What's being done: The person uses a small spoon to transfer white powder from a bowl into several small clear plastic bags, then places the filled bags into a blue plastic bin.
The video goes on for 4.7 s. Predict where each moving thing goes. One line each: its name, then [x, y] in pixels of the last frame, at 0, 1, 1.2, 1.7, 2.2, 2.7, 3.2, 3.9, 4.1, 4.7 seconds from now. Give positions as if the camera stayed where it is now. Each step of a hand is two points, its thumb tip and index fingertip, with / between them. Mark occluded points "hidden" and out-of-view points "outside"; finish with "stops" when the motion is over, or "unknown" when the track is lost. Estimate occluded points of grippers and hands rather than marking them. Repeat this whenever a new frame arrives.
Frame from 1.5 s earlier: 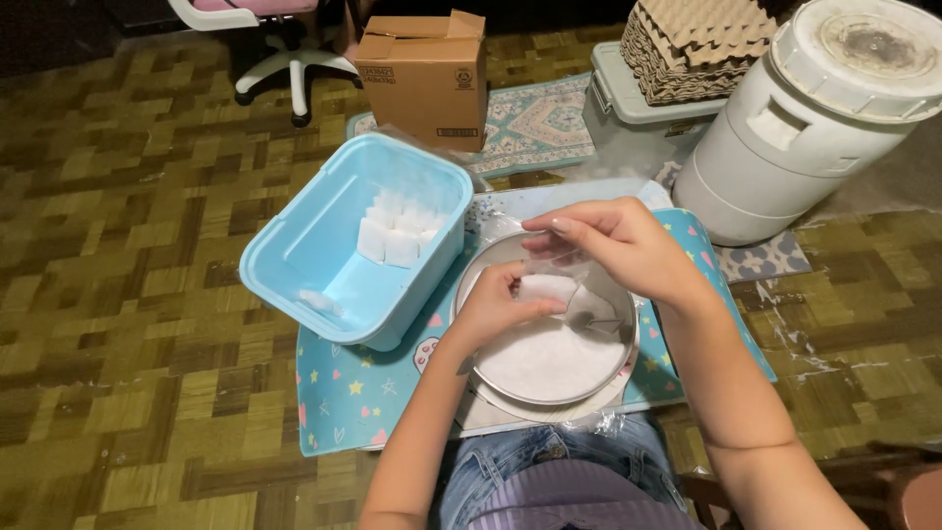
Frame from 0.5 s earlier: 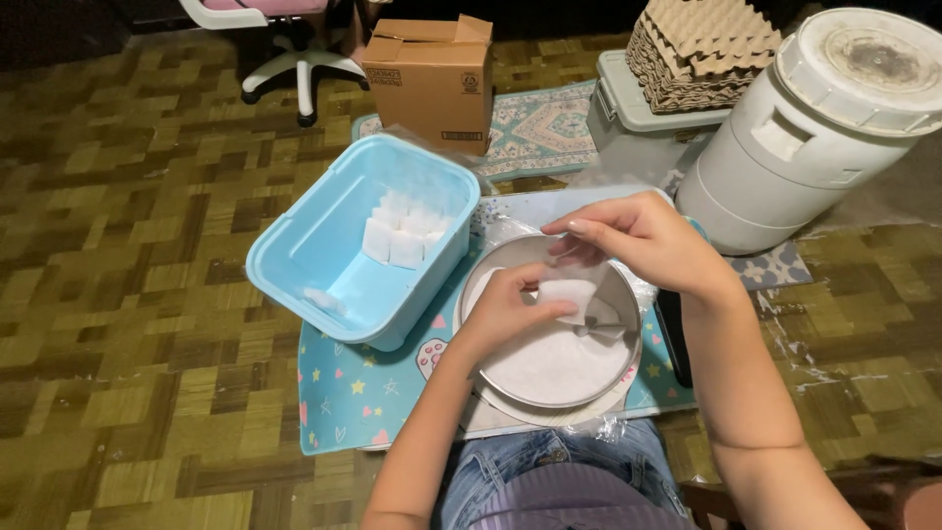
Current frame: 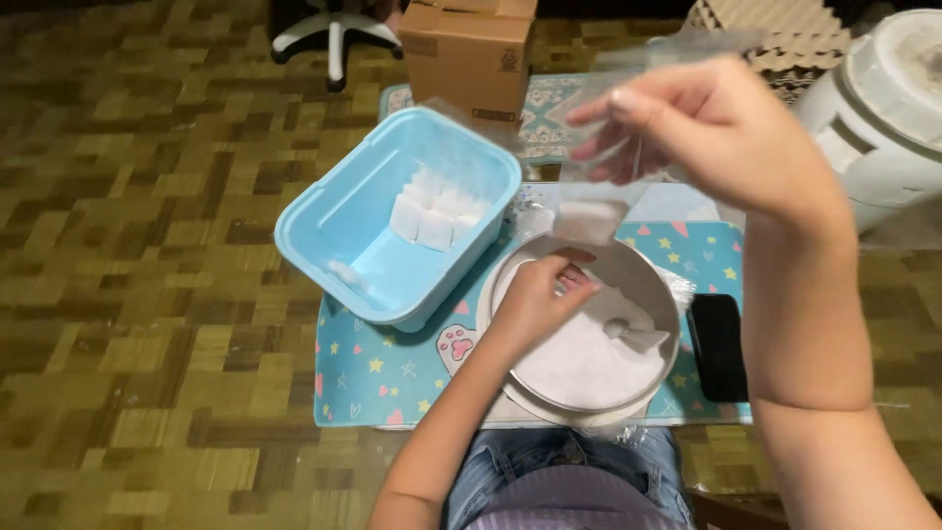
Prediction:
small clear plastic bag of white powder: [592, 213] [374, 286] [356, 269] [362, 263] [373, 240] [387, 230] [388, 223] [379, 235] [375, 245] [370, 266]
small clear plastic bag: hidden hidden hidden hidden hidden hidden hidden [330, 284] [299, 327] [301, 396]
left hand: [598, 286]/[593, 267] [572, 300]/[555, 314] [564, 291]/[554, 306] [593, 336]/[589, 312] [584, 315]/[571, 315] [534, 317]/[562, 288] [399, 293]/[357, 322] [321, 299]/[318, 303] [275, 358]/[280, 373] [274, 395]/[274, 401]
right hand: [608, 103]/[568, 119] [341, 229]/[333, 248] [329, 236]/[325, 249] [345, 216]/[330, 226] [359, 194]/[344, 210] [370, 194]/[351, 208] [375, 186]/[357, 199] [362, 195]/[345, 211] [352, 208]/[336, 224] [312, 254]/[289, 243]

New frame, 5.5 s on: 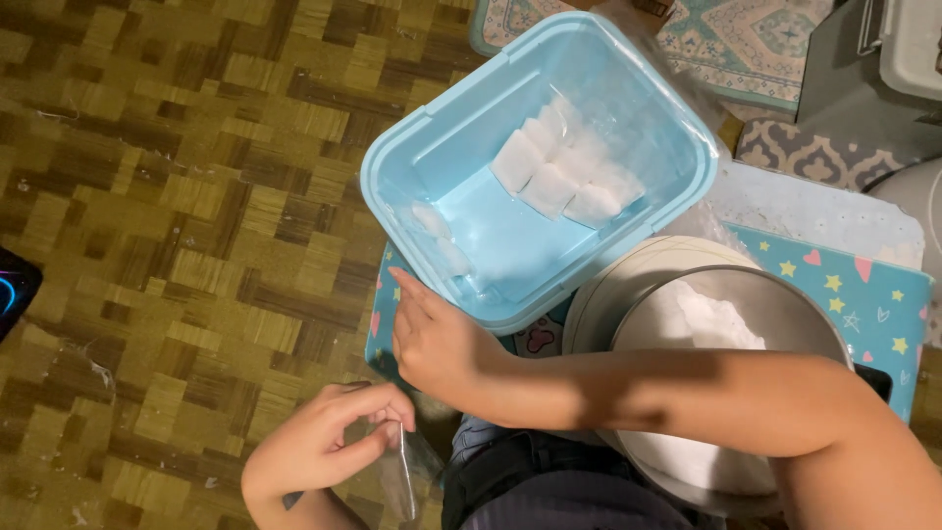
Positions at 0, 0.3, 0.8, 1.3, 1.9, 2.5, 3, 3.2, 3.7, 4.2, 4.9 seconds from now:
small clear plastic bag: [399, 471] [425, 500] [610, 382] [823, 427] [883, 415] [793, 400] [809, 393] [803, 385] [808, 386] [805, 385] [794, 394]
left hand: [391, 426]/[404, 437] [409, 462]/[403, 467] [589, 326]/[582, 321] [849, 390]/[931, 376] [865, 421]/[828, 443] [787, 387]/[803, 391] [785, 392]/[806, 389] [780, 389]/[806, 377] [779, 391]/[815, 367] [777, 391]/[791, 384] [772, 366]/[808, 359]
right hand: [417, 333]/[403, 314] [408, 353]/[400, 347] [711, 348]/[644, 321] [826, 463]/[806, 451] [928, 395]/[923, 379] [807, 396]/[841, 373] [824, 409]/[837, 415] [825, 408]/[837, 419] [786, 436]/[844, 426] [861, 420]/[860, 432] [848, 419]/[840, 416]

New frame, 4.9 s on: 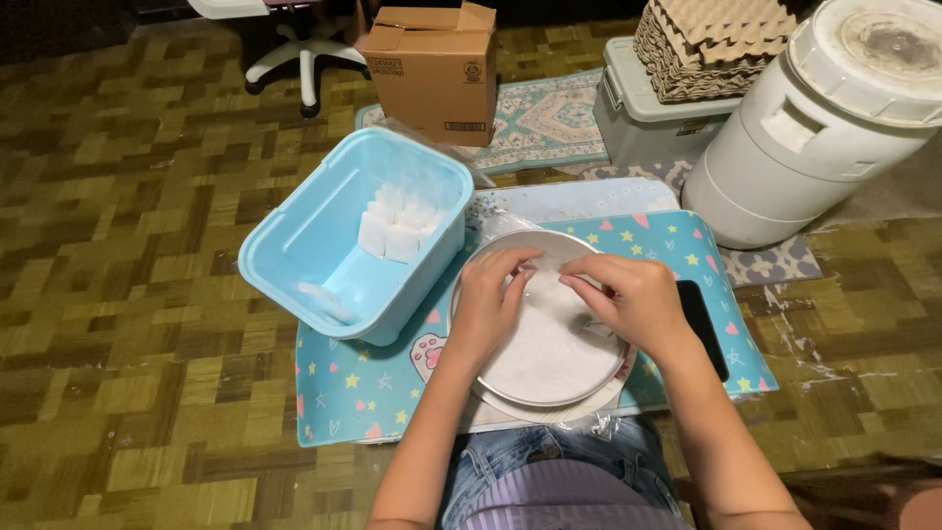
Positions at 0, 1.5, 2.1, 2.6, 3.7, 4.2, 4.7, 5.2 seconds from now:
small clear plastic bag: [543, 277] [543, 281] [519, 270] [517, 270] [520, 271] [522, 273] [519, 277] [511, 278]
small white plastic measuring spoon: hidden hidden [582, 315] [585, 310] [619, 289] [602, 257] [555, 274] [589, 255]
left hand: [530, 269]/[543, 254] [545, 297]/[544, 273] [530, 278]/[525, 258] [531, 276]/[525, 258] [537, 285]/[535, 262] [539, 287]/[537, 264] [530, 300]/[534, 261] [526, 280]/[518, 250]
right hand: [571, 274]/[563, 273] [575, 302]/[564, 286] [583, 313]/[577, 311] [587, 308]/[579, 306] [653, 253]/[644, 252] [663, 236]/[654, 228] [594, 265]/[583, 256] [652, 252]/[635, 248]

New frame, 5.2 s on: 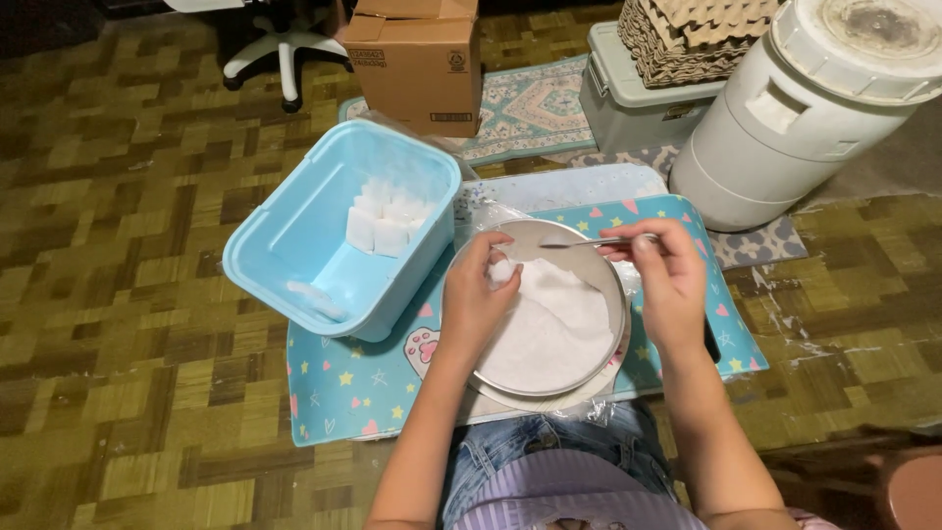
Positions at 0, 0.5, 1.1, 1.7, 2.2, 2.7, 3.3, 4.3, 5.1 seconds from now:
small white plastic measuring spoon: [580, 243] [565, 288] [603, 288] [583, 246] [536, 272] [541, 275] [593, 304] [559, 245] [545, 248]
left hand: [517, 270]/[508, 240] [508, 266]/[499, 236] [524, 275]/[517, 243] [531, 283]/[524, 247] [526, 285]/[520, 242] [524, 277]/[512, 239] [521, 279]/[513, 240] [528, 282]/[513, 237] [523, 274]/[499, 225]
right hand: [643, 238]/[626, 234] [597, 266]/[579, 269] [652, 261]/[639, 262] [651, 225]/[639, 224] [577, 271]/[562, 272] [560, 270]/[551, 268] [635, 268]/[619, 275] [623, 221]/[611, 224] [607, 255]/[589, 256]

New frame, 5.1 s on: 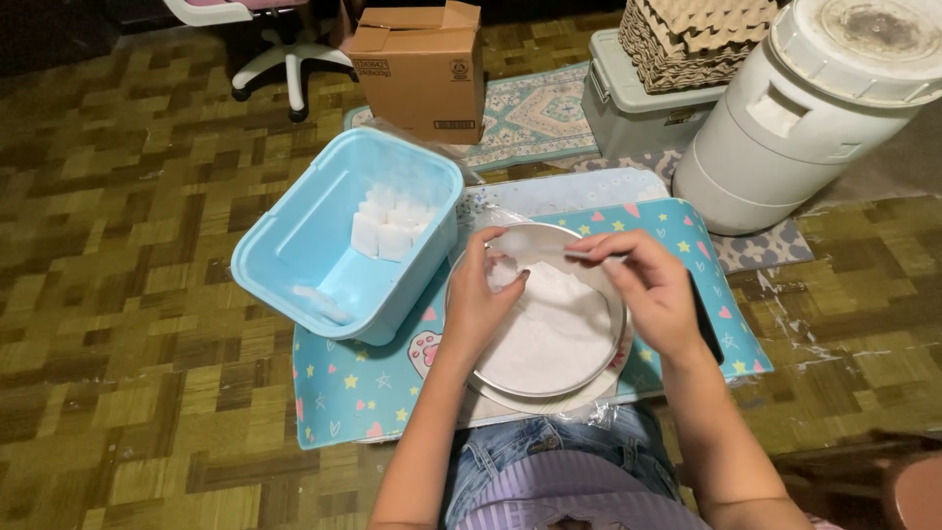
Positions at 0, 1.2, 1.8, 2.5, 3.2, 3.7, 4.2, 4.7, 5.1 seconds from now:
small white plastic measuring spoon: [545, 249] [603, 283] [560, 240] [558, 254] [596, 298] [601, 274] [600, 272] [600, 270] [597, 249]
right hand: [605, 255]/[588, 256] [644, 244]/[633, 249] [622, 210]/[609, 217] [592, 242]/[582, 241] [617, 255]/[607, 266] [642, 234]/[630, 241] [643, 232]/[632, 239] [642, 231]/[633, 238] [653, 215]/[640, 223]

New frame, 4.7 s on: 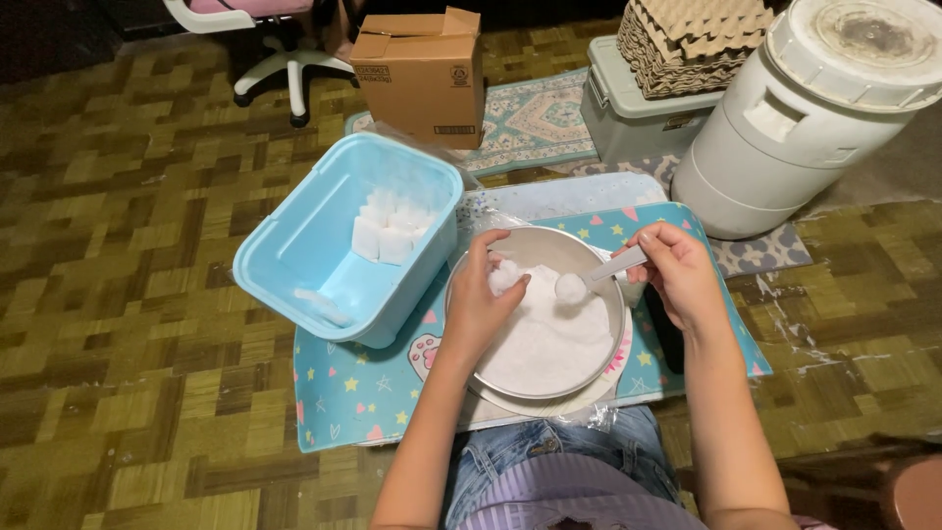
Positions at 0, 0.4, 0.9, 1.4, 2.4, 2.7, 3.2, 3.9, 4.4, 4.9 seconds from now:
small clear plastic bag: [505, 277] [505, 277] [502, 278] [499, 276] [504, 264] [530, 275] [527, 266] [531, 263] [525, 266] [523, 273]
small white plastic measuring spoon: [599, 272] [596, 252] [539, 246] [603, 253] [588, 324] stops
left hand: [524, 281]/[504, 231] [527, 281]/[506, 231] [529, 282]/[503, 229] [527, 276]/[500, 225] [535, 284]/[511, 231] [545, 295]/[545, 270] [543, 297]/[534, 272] [550, 298]/[534, 262] [527, 285]/[528, 286] [540, 292]/[536, 284]
right hand: [640, 234]/[631, 240] [650, 218]/[638, 226] [592, 212]/[580, 221] [625, 242]/[611, 248] [517, 226]/[521, 228] [557, 135]/[554, 140] [577, 164]/[588, 103] [531, 279]/[537, 260] [517, 275]/[523, 261] [513, 275]/[512, 266]

